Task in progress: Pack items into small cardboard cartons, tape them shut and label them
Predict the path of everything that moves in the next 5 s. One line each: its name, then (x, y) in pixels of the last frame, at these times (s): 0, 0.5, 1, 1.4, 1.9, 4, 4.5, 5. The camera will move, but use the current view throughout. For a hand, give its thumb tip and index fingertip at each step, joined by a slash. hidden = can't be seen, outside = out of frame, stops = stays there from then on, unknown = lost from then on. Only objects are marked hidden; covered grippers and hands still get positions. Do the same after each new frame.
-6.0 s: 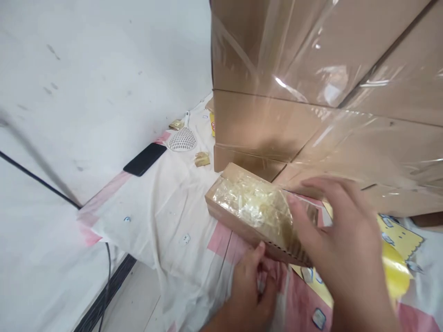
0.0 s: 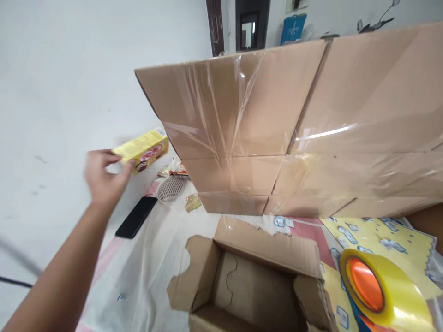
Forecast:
small brown cardboard carton: hidden (252, 298) (251, 305) outside outside outside stops
yellow product box: (142, 150) outside hidden hidden hidden hidden hidden hidden
tape dispenser with yellow roll: (381, 295) (381, 295) (381, 295) (381, 295) (381, 295) outside hidden hidden
left hand: (135, 162)/(121, 159) (188, 327)/(170, 328) outside/(197, 277) outside/(220, 324) (227, 297)/(213, 260) outside unknown

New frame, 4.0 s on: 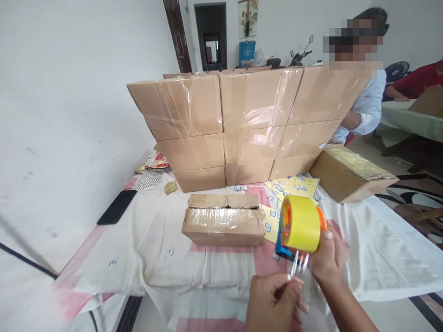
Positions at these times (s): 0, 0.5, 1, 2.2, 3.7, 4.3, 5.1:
small brown cardboard carton: (224, 221) (224, 221) (224, 221) (224, 221) (220, 223) (216, 219) (207, 219)
tape dispenser with yellow roll: (300, 231) (324, 268) hidden (282, 213) (282, 213) (291, 214) (350, 222)
strip of clear tape: (298, 267) hidden hidden (240, 220) (217, 205) stops
right hand: (324, 229)/(312, 241) (356, 259)/(321, 243) unknown

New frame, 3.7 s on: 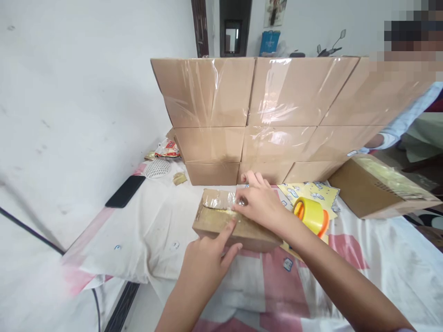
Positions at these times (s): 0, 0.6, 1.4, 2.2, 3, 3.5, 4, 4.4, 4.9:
small brown cardboard carton: (232, 223) (228, 218) (217, 217) (215, 221) (224, 222) (226, 227) (221, 217) stops
tape dispenser with yellow roll: (311, 219) (312, 225) (377, 242) stops
small white and blue label: hidden hidden hidden hidden (272, 244) (290, 255) (277, 250) (268, 246) (270, 248)
left hand: (233, 244)/(231, 220) (222, 241)/(221, 220) (218, 238)/(212, 221) (216, 241)/(212, 223) (219, 239)/(215, 218) (221, 251)/(216, 214) (191, 202)/(195, 194) (189, 202)/(193, 197) (189, 203)/(193, 197)
right hand: (232, 203)/(239, 197) (307, 214)/(325, 200) (346, 241)/(347, 226) (287, 238)/(282, 240) (265, 245)/(268, 236) (288, 248)/(287, 243) unknown

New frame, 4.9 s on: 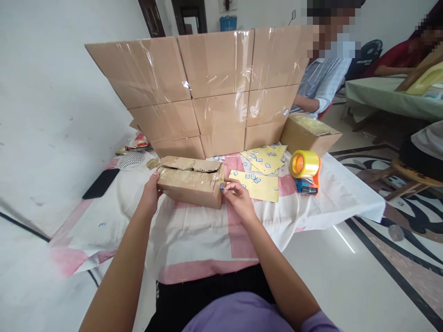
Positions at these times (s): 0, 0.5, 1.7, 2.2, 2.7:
small white and blue label: (223, 186) (223, 188) (240, 189) (247, 180) (252, 179)
left hand: (157, 172)/(163, 170) (154, 176)/(160, 172) (146, 186)/(158, 178) (143, 186)/(161, 181) (139, 189)/(160, 181)
right hand: (223, 190)/(226, 191) (223, 191)/(225, 192) (242, 185)/(244, 191) (250, 181)/(251, 182) (253, 177)/(256, 179)

